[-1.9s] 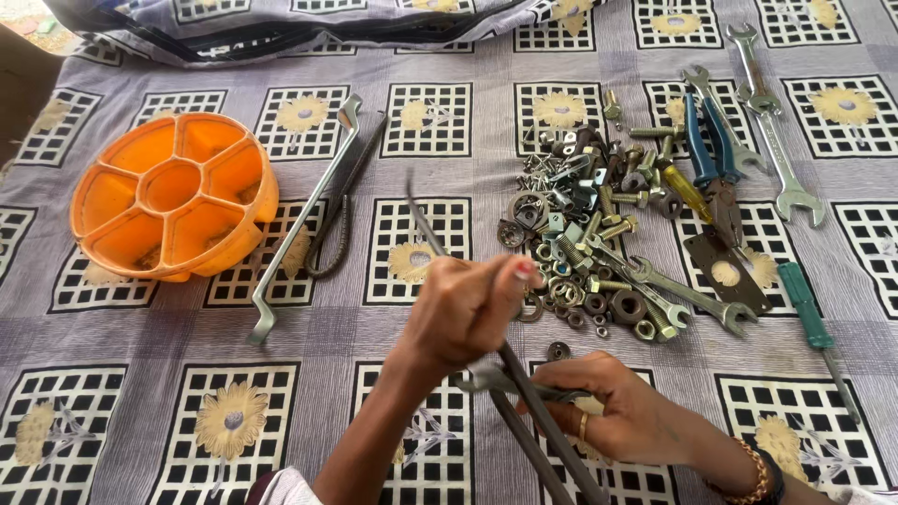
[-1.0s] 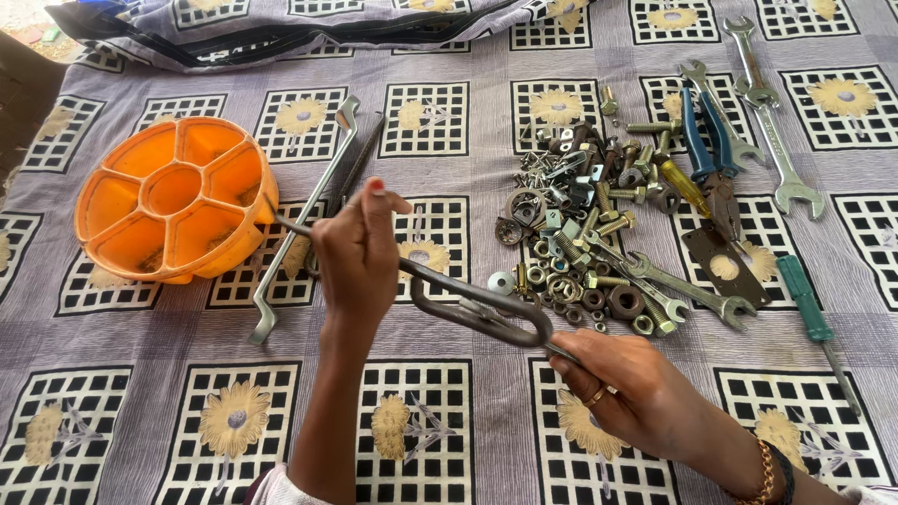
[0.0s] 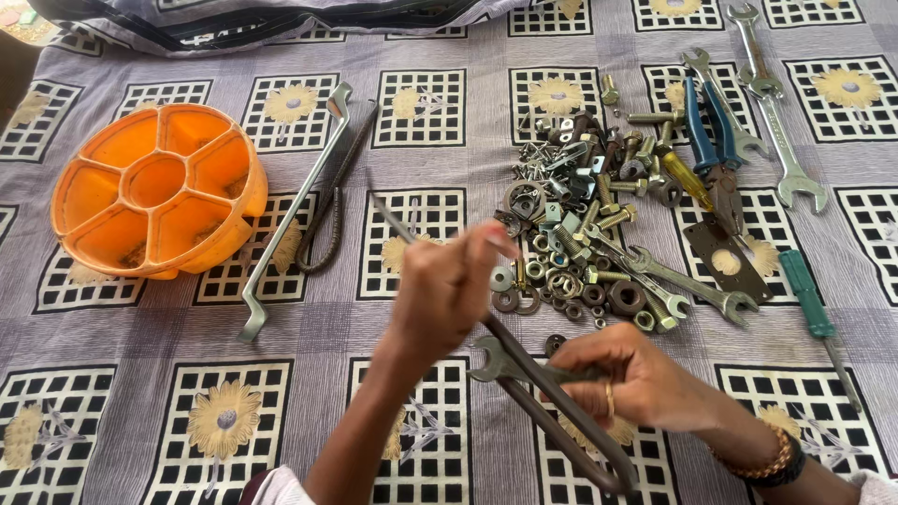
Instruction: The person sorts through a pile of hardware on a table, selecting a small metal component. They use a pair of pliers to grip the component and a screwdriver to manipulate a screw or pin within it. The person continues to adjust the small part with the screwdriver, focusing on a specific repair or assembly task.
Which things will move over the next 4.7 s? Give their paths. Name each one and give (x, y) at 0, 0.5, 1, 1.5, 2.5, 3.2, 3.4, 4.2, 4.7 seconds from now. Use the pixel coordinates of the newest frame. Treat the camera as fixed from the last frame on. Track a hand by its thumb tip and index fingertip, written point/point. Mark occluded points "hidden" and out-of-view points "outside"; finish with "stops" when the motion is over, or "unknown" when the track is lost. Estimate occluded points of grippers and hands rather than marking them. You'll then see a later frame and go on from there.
dark metal hook rod with loop handle: (488, 323) (464, 286) (478, 270) (508, 253) (544, 248) (246, 125) (202, 194) (397, 216) (379, 226)
small dark open-end wrench: (547, 373) (558, 326) (552, 322) (582, 264) (682, 239) (587, 356) (549, 381) (352, 201) (352, 201)
left hand: (492, 234)/(513, 262) (477, 224)/(462, 261) (461, 199)/(468, 237) (505, 267)/(516, 250) (513, 256)/(492, 289) (253, 174)/(317, 210) (181, 187)/(243, 206) (408, 214)/(407, 242) (389, 234)/(375, 254)
right hand: (562, 392)/(545, 399) (586, 329)/(571, 329) (569, 354)/(533, 344) (591, 291)/(565, 299) (661, 254)/(630, 273) (591, 380)/(557, 370) (565, 396)/(554, 407) (580, 234)/(574, 214) (722, 183)/(735, 180)

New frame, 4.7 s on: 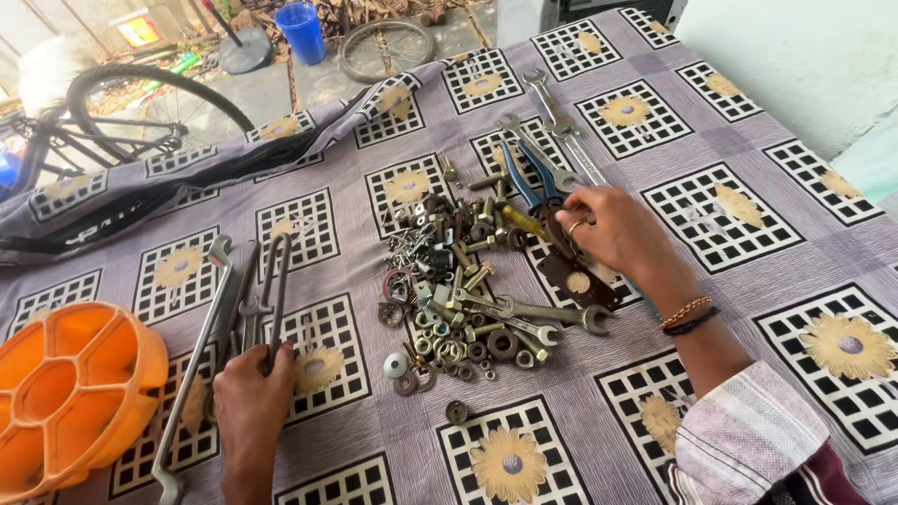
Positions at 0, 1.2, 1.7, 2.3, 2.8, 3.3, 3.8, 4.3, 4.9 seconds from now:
blue-handled pliers: (543, 199) (382, 358) (385, 353) (318, 367) (282, 369) (305, 387) (344, 396) (356, 394) (377, 359)
small round metal component: (456, 412) hidden hidden hidden (457, 429) (426, 400) (424, 403) (423, 404) hidden
left hand: (288, 348)/(282, 370) (317, 314)/(348, 319) (350, 354)/(356, 325) (258, 362)/(261, 297) (283, 357)/(262, 329) (295, 382)/(284, 337) (348, 416)/(365, 365) (363, 414)/(375, 367) (445, 336)/(374, 279)
right hand: (560, 218)/(572, 211) (443, 364)/(425, 365) (455, 410)/(419, 363) (447, 430)/(385, 371) (454, 458)/(435, 419) (434, 431)/(402, 368) (432, 426)/(415, 383) (433, 424)/(419, 387) (355, 407)/(368, 269)

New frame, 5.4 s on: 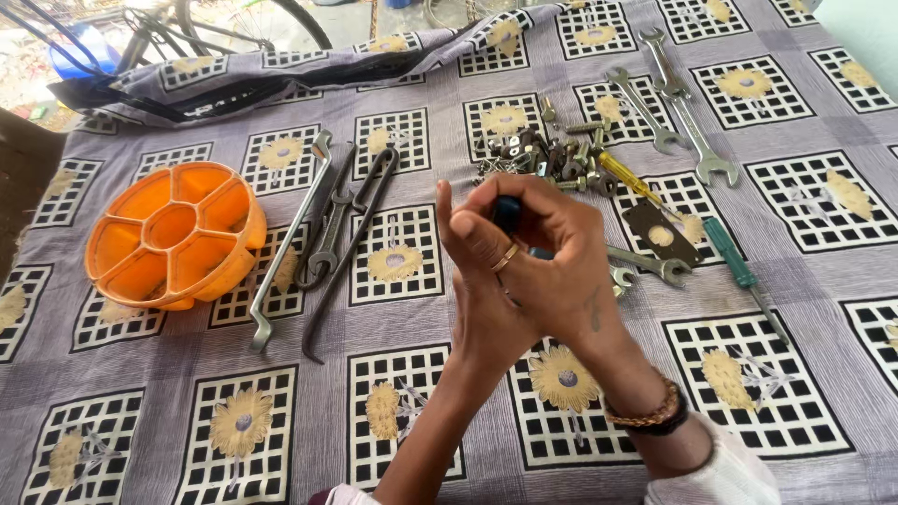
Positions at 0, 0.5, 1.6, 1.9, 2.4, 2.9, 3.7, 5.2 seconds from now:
blue-handled pliers: (514, 227) (503, 227) (609, 201) (619, 210) (606, 164) (624, 177) (633, 188) (632, 205)
small round metal component: hidden hidden (517, 264) (514, 262) (505, 250) (510, 256) (533, 267) (513, 270)
left hand: (559, 270)/(442, 201) (543, 259)/(478, 234) (524, 282)/(520, 239) (519, 277)/(509, 253) (512, 268)/(503, 244) (518, 266)/(508, 245) (538, 289)/(533, 263) (525, 276)/(534, 251)
right hand: (459, 220)/(466, 205) (454, 213)/(465, 238) (741, 132)/(732, 172) (823, 153)/(733, 166) (643, 184)/(656, 126) (685, 181)/(715, 149) (713, 190)/(746, 134) (744, 186)/(731, 184)

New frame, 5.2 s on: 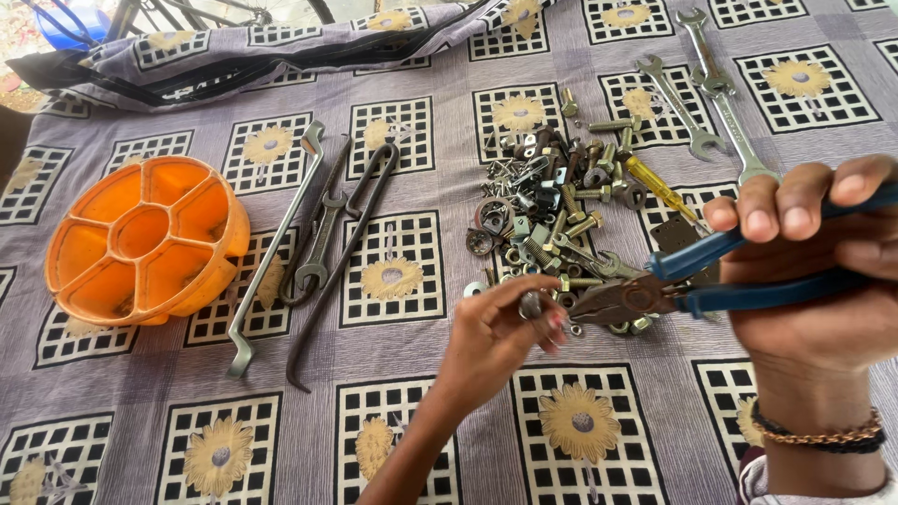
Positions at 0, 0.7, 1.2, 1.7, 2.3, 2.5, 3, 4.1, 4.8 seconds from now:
blue-handled pliers: (702, 278) (614, 273) (477, 247) stops
small round metal component: (532, 304) (468, 275) (514, 271) (464, 253) (399, 230) (361, 231) (431, 307) (450, 302) (453, 297)
yellow-handled screwdriver: (665, 192) (665, 192) (665, 192) (708, 162) (574, 256) (474, 393) (511, 286) (503, 313) (494, 320)
left hand: (545, 314)/(556, 285) (486, 282)/(483, 243) (526, 289)/(526, 261) (617, 325)/(598, 294) (419, 246)/(411, 218) (374, 248)/(367, 217) (442, 334)/(447, 307) (461, 318)/(453, 295) (459, 310)/(450, 276)
right hand: (829, 243)/(812, 239) (606, 218)/(604, 173) (745, 218)/(768, 197) (656, 201)/(681, 191) (555, 282)/(543, 260) (453, 415)/(430, 402) (506, 299)/(496, 281) (501, 335)/(493, 308) (497, 342)/(489, 315)

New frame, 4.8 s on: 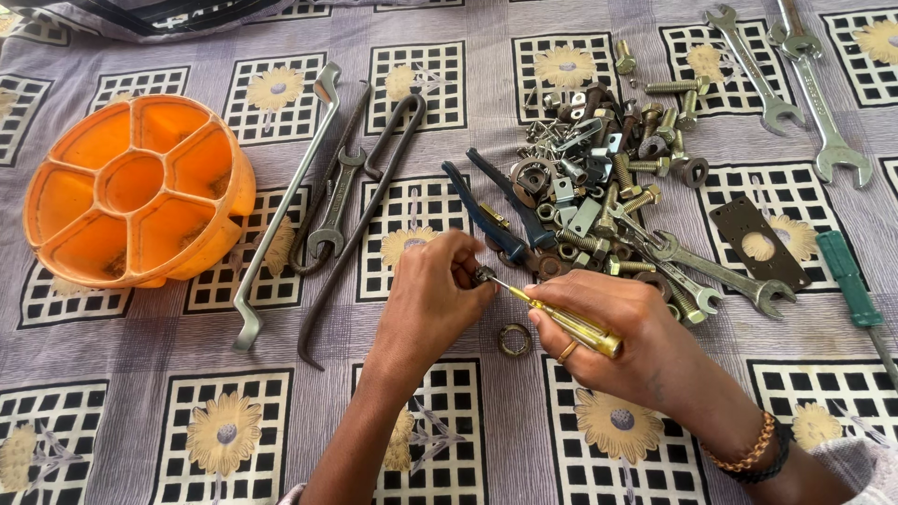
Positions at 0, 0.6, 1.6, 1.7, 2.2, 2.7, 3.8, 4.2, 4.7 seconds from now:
small round metal component: (481, 275) (488, 275) (484, 270) (484, 270) (490, 256) (481, 253) (503, 295) stops
yellow-handled screwdriver: (558, 317) (579, 300) (567, 317) (568, 317) (588, 281) (588, 276) (585, 262) (584, 272) (579, 257)
left hand: (487, 289)/(479, 252) (495, 289)/(469, 224) (488, 285)/(473, 256) (489, 285)/(475, 255) (490, 271)/(491, 242) (478, 266)/(488, 238) (506, 312)/(508, 290) stops
right hand: (535, 328)/(528, 299) (552, 304)/(547, 285) (546, 334)/(529, 299) (545, 334)/(528, 299) (571, 288)/(564, 263) (572, 293)/(559, 259) (571, 287)/(576, 252) (570, 295)/(568, 261) (569, 279)/(574, 245)

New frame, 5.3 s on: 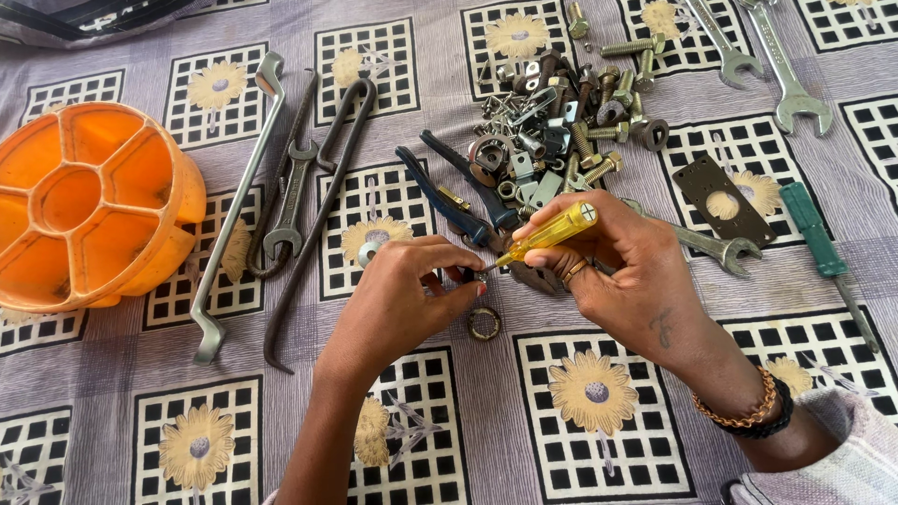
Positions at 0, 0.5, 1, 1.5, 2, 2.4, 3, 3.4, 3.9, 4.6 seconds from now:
right hand: (540, 256)/(534, 221) (529, 261)/(540, 186) (529, 253)/(537, 195) (545, 254)/(513, 198) (566, 222)/(566, 164) (572, 204)/(551, 197) (566, 240)/(554, 209) (556, 228)/(554, 188) (561, 231)/(563, 182) (545, 227)/(550, 183)

